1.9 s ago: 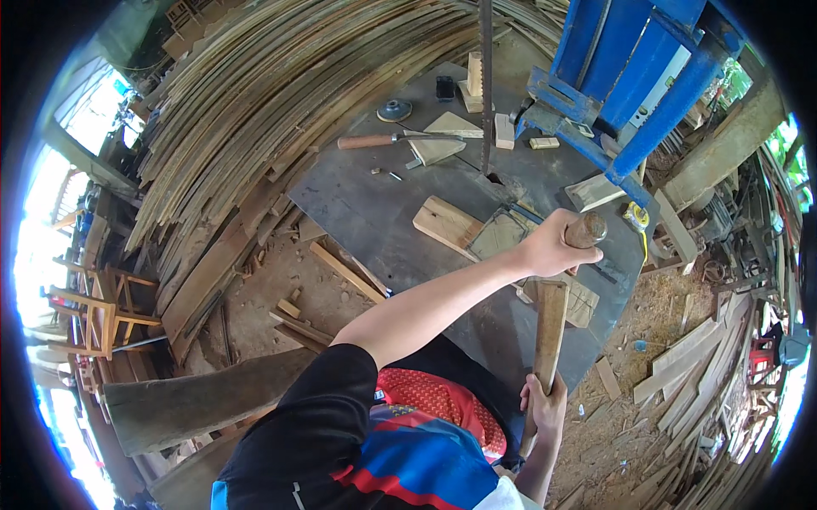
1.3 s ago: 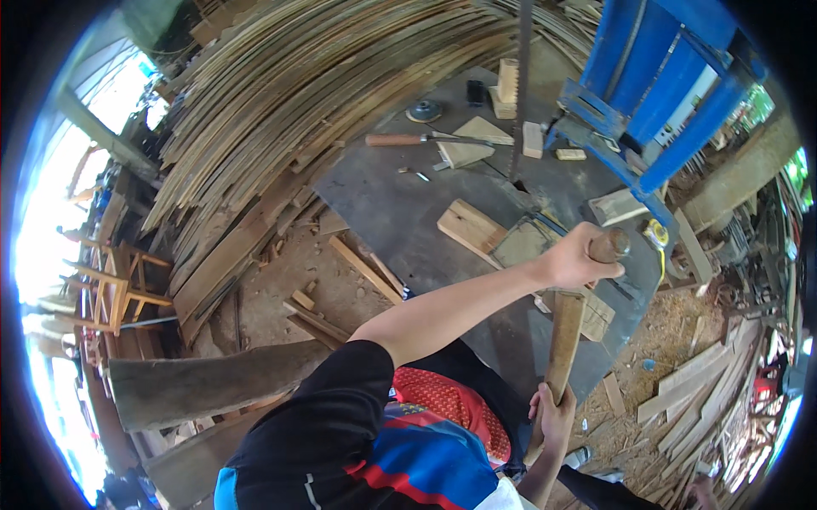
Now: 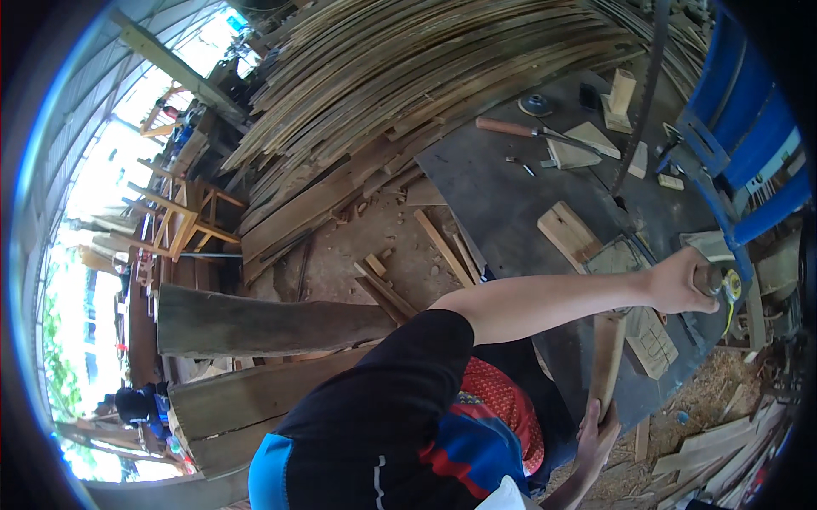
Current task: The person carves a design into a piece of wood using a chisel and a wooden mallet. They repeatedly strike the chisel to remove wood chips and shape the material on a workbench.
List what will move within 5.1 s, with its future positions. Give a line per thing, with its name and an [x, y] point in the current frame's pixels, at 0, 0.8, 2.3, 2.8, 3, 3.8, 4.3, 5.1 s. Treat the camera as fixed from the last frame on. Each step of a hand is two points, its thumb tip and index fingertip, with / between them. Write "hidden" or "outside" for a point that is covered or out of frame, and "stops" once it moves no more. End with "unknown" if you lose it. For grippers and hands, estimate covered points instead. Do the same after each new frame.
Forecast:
chisel with round brown wooden handle: [707, 279] [706, 261] [702, 252] [709, 264] [706, 274] [711, 279] [706, 277] [695, 274]
wooden club mallet: [604, 379] [612, 386] [605, 392] hidden [772, 338] [757, 333] hidden [769, 329]
left hand: [713, 307]/[691, 295] [714, 287]/[695, 291] [716, 277]/[700, 280] [718, 289]/[705, 290] [717, 299]/[705, 298] [719, 303]/[707, 301] [709, 297]/[702, 297] [704, 299]/[691, 295]
right hand: [597, 399]/[593, 410] [599, 408]/[598, 421] [590, 409]/[585, 413] [736, 438]/[738, 434] [742, 382]/[751, 390] [731, 394]/[755, 396] [751, 392]/[773, 385] [729, 384]/[757, 379]

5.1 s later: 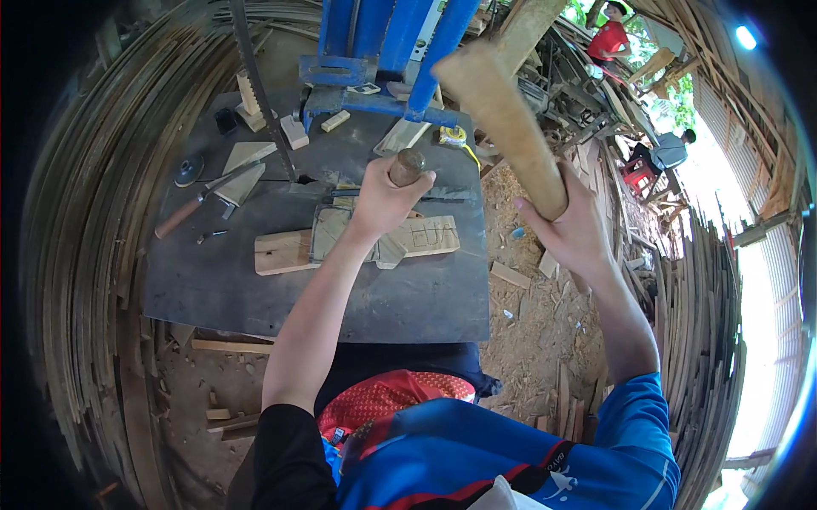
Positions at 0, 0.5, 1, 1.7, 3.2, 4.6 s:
chisel with round brown wooden handle: [406, 168] [408, 170] [402, 171] [390, 150] [417, 148] [410, 129]
wooden club mallet: [513, 134] [491, 146] [546, 128] [466, 266] [455, 262] [442, 262]
left hand: [432, 175]/[418, 185] [433, 175]/[418, 187] [428, 176]/[412, 189] [416, 150]/[405, 164] [434, 160]/[418, 169] [436, 137]/[427, 147]
right hand: [519, 201]/[542, 169] [533, 207]/[545, 174] [527, 202]/[542, 174] [452, 298]/[460, 295] [465, 285]/[467, 295] [457, 294]/[473, 297]

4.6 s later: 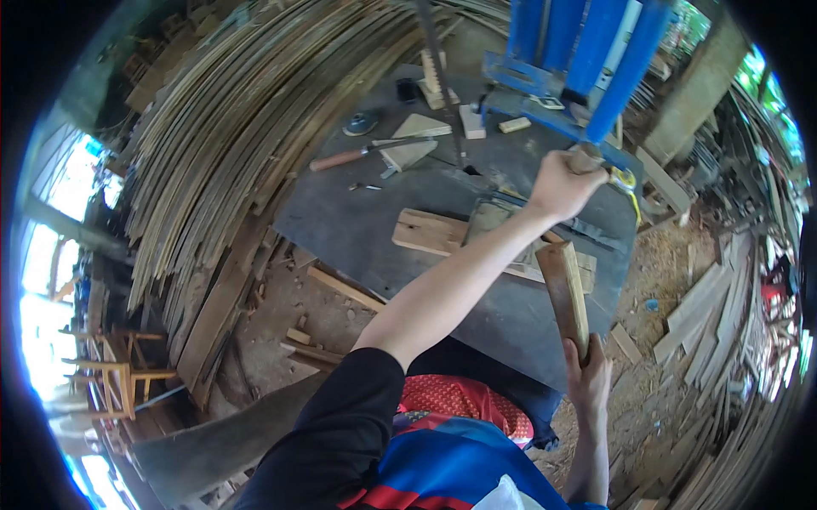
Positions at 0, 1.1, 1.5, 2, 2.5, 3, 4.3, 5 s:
chisel with round brown wooden handle: [582, 159] [563, 158] [560, 157] [563, 175] [560, 176] [558, 174] [556, 188] [531, 196]
wooden club mallet: [568, 303] [569, 296] [646, 205] [641, 201] [635, 216] [687, 193] [547, 306] [536, 302]
left hand: [605, 177]/[594, 184] [589, 174]/[570, 183] [583, 173]/[570, 182] [585, 185]/[566, 198] [584, 187]/[567, 198] [578, 190]/[561, 198] [581, 200]/[561, 210] [562, 205]/[547, 212]
right hand: [567, 341]/[580, 350] [557, 339]/[563, 343] [637, 287]/[646, 287] [644, 275]/[668, 283] [635, 278]/[666, 287] [675, 269]/[684, 275] [546, 337]/[555, 345] [536, 329]/[530, 351]

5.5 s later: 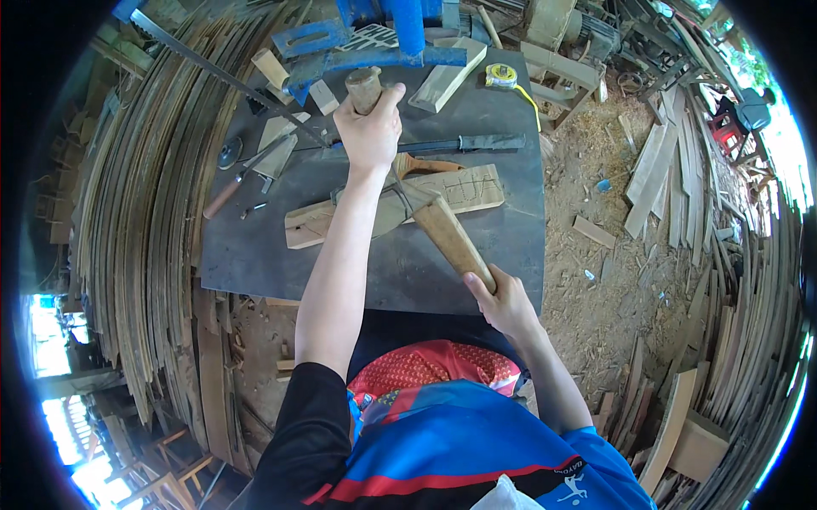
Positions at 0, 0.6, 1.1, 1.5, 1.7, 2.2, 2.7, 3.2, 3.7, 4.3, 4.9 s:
chisel with round brown wooden handle: [364, 92] [366, 91] [363, 89] [358, 86] [354, 90] [372, 123] [371, 90] [367, 86] [363, 82] [391, 68] [393, 66]
wooden club mallet: [454, 244] [463, 238] [443, 243] [446, 246] [440, 247] [437, 242] [441, 250] [438, 257] [436, 258] [467, 253] [466, 239]
left hand: [400, 84]/[387, 105] [398, 85]/[384, 103] [394, 78]/[380, 100] [390, 79]/[382, 98] [386, 80]/[378, 102] [406, 111]/[394, 134] [404, 85]/[390, 105] [400, 80]/[385, 100] [398, 74]/[386, 92] [410, 71]/[410, 76] [412, 65]/[409, 70]
right hand: [468, 276]/[484, 290] [469, 276]/[480, 281] [458, 277]/[475, 278] [457, 276]/[471, 281] [454, 278]/[468, 283] [451, 275]/[466, 285] [455, 286]/[469, 289] [453, 292]/[471, 293] [455, 292]/[472, 291] [474, 278]/[478, 281] [470, 272]/[478, 278]

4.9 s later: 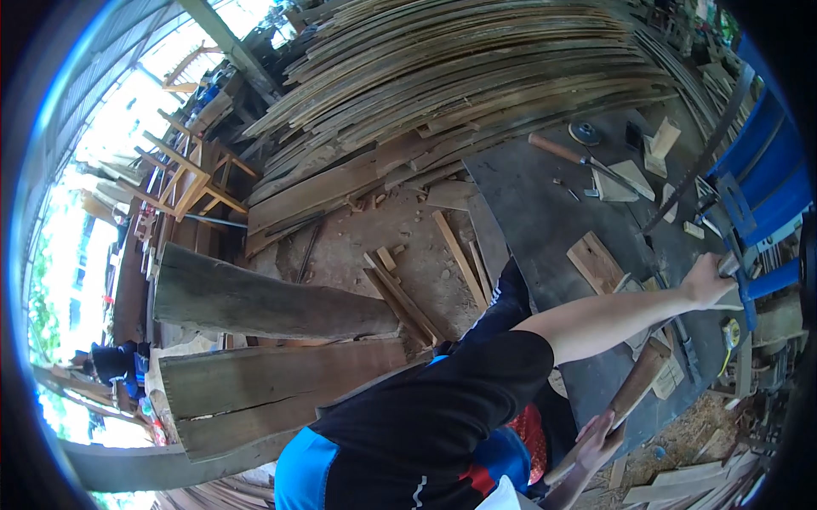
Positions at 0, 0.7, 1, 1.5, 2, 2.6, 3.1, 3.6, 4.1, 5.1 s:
chisel with round brown wooden handle: [726, 266] [670, 223] [555, 167] [553, 215] [551, 291] [540, 332] [544, 339] [589, 216] [616, 218] [532, 314]
wooden club mallet: [632, 389] [616, 391] [608, 380] [615, 361] [616, 301] [616, 296] stops
flat wood piece with drawn design: [638, 334] [612, 331] [609, 284] [625, 266] [597, 243] stops
left hand: [733, 283]/[727, 279] [684, 231]/[680, 234] [578, 156]/[571, 156] [591, 214]/[583, 224] [577, 297]/[569, 290] [559, 331]/[559, 325] [561, 347]/[559, 333] [625, 233]/[600, 238] [641, 244]/[622, 245] [568, 310]/[554, 307]
right hand: [612, 407]/[602, 412] [602, 401]/[592, 410] [597, 398]/[590, 410] [604, 376]/[595, 387] [614, 304]/[605, 327] [615, 297]/[607, 319] stops

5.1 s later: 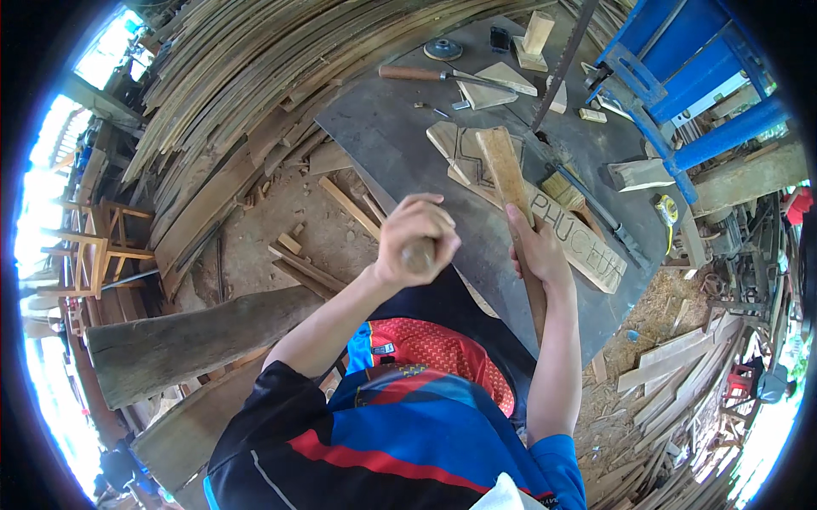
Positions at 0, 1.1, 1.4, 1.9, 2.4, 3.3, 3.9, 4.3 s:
chisel with round brown wooden handle: [419, 254] [404, 132] [408, 139] [433, 151] [391, 125] [410, 121] [427, 122] [431, 124]
left hand: [459, 236]/[440, 238] [443, 134]/[434, 143] [446, 142]/[435, 150] [469, 155]/[456, 153] [413, 114]/[427, 123] [432, 116]/[441, 124] [451, 122]/[458, 128] [457, 125]/[458, 132]

